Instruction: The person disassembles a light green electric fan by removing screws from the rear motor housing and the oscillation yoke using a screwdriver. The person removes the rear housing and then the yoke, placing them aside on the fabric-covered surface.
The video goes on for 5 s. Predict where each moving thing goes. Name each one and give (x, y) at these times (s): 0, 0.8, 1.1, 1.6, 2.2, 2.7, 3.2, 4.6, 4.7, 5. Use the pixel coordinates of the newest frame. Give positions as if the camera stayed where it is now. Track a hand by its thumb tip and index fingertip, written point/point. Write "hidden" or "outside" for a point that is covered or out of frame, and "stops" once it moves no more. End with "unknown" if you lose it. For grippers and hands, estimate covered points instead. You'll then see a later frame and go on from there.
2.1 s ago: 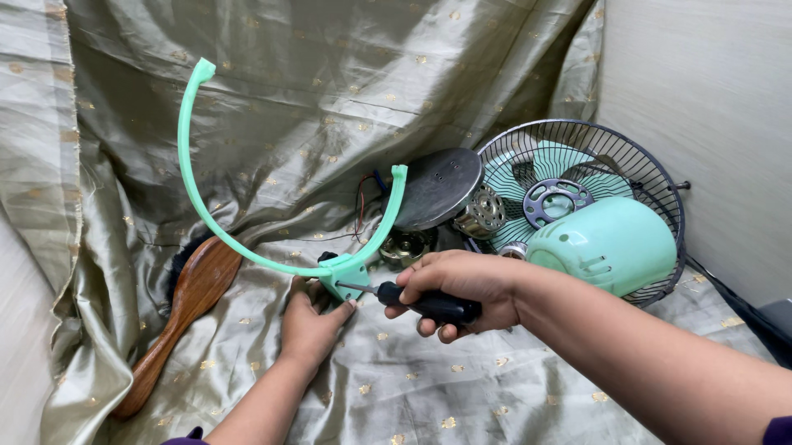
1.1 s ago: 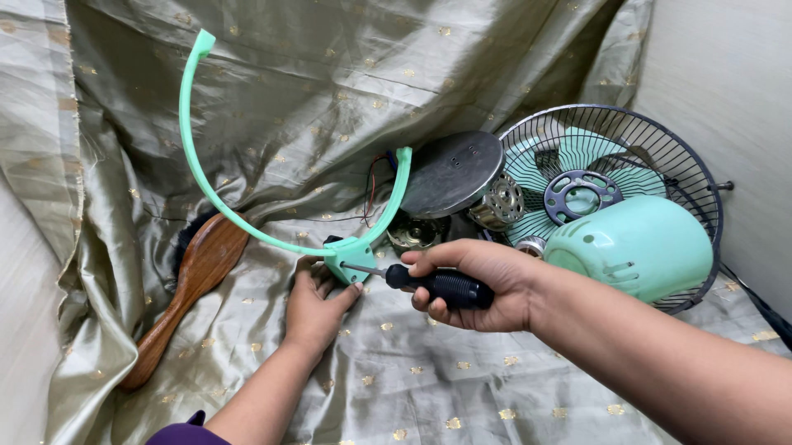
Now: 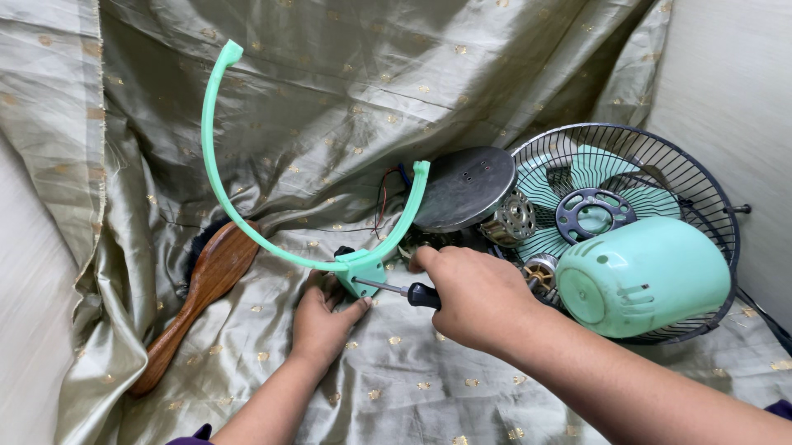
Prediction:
right hand: (447, 308)/(419, 268) (438, 324)/(423, 282) (445, 298)/(430, 272) (432, 311)/(443, 279) (441, 292)/(441, 291) (445, 315)/(447, 303) (451, 322)/(428, 286) (451, 304)/(430, 271) (459, 305)/(429, 273) (437, 316)/(431, 289)

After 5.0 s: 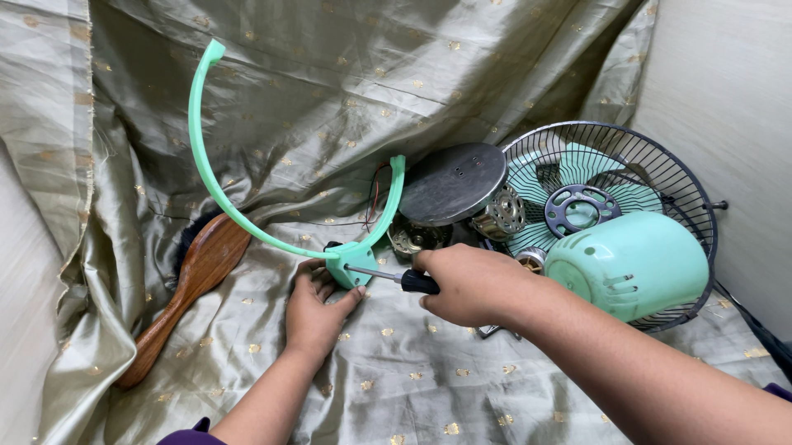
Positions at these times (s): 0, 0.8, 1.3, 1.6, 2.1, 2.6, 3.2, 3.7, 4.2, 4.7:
right hand: (430, 306)/(424, 279) (413, 294)/(429, 283) (430, 297)/(422, 271) (422, 286)/(423, 269) (426, 307)/(428, 288) (439, 300)/(422, 278) (437, 302)/(410, 255) (415, 297)/(416, 278) (430, 311)/(423, 285) (449, 312)/(422, 273)

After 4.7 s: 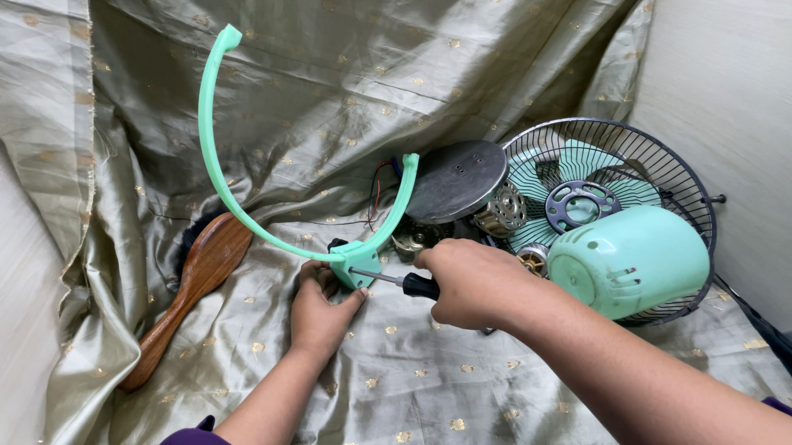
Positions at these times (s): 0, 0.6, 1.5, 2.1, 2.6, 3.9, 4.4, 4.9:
black-handled screwdriver: (420, 286) (421, 283) (420, 278) (417, 274) (418, 287) (420, 282) (417, 282) (410, 305)
right hand: (449, 310)/(422, 272) (446, 300)/(430, 277) (445, 297)/(416, 258) (434, 288)/(432, 275) (445, 307)/(426, 283) (448, 304)/(427, 272) (421, 301)/(426, 274) (410, 320)/(424, 302)

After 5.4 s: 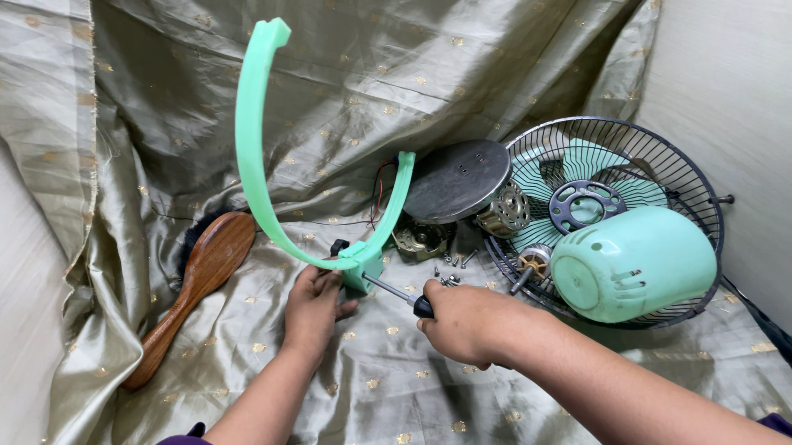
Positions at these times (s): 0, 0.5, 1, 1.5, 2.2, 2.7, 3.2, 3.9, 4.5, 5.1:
light green U-shaped fan yoke: (327, 263) (331, 266) (333, 258) (317, 251) stops
black-handled screwdriver: (422, 307) (429, 305) (429, 311) (412, 312) (404, 299) (405, 303) (375, 239) (354, 206) (352, 209) (349, 212)
left hand: (335, 273)/(340, 262) (338, 274)/(337, 265) (340, 271)/(338, 261) (357, 277)/(338, 256) (348, 273)/(346, 263) (353, 273)/(345, 262) (356, 277)/(348, 264) stops
right hand: (421, 322)/(442, 312) (415, 318)/(440, 306) (429, 320)/(436, 308) (409, 324)/(413, 297) (407, 317)/(402, 283) (408, 318)/(404, 286) (392, 242)/(391, 202) (357, 191)/(365, 142) (353, 196)/(362, 146) (349, 199)/(355, 152)

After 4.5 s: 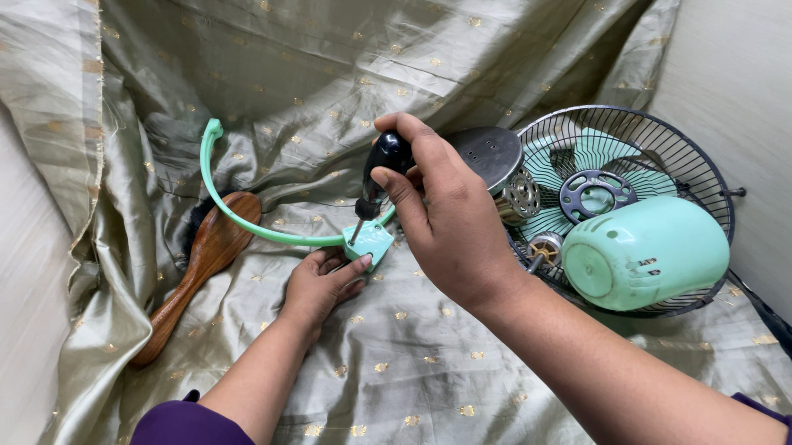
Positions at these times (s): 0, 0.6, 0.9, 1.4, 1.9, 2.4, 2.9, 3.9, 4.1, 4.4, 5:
black-handled screwdriver: (372, 188) (369, 191) (361, 199) (357, 198) (347, 197) (344, 206) (345, 200) (350, 207) (350, 201) (353, 174) (355, 201)
right hand: (375, 174)/(385, 122) (370, 178)/(377, 128) (353, 167)/(363, 139) (337, 161)/(354, 131) (325, 164)/(332, 127) (324, 162)/(334, 133) (321, 161)/(332, 130) (330, 167)/(355, 136) (336, 154)/(336, 131) (325, 165)/(350, 125) (341, 163)/(341, 119)

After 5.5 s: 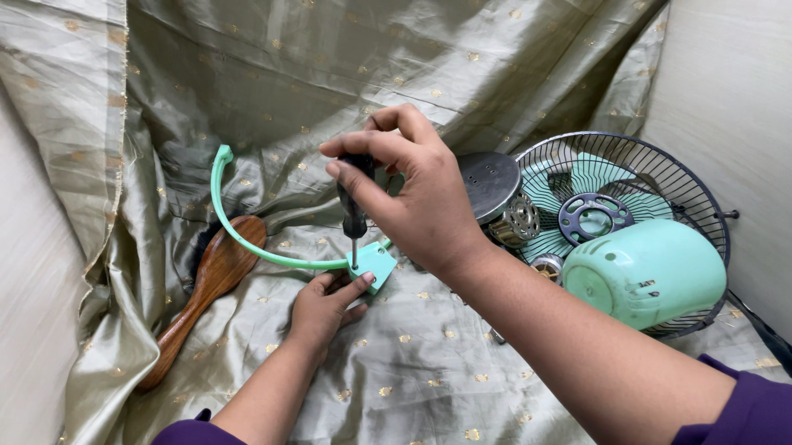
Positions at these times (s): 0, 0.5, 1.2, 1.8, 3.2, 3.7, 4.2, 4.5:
black-handled screwdriver: (353, 211) (356, 211) (349, 209) (348, 227) stops
right hand: (337, 173)/(331, 148) (346, 165)/(341, 144) (353, 167)/(330, 145) (328, 182)/(337, 161) (343, 173)/(337, 152) (340, 169)/(335, 155) (351, 178)/(336, 153) (333, 177)/(331, 158)

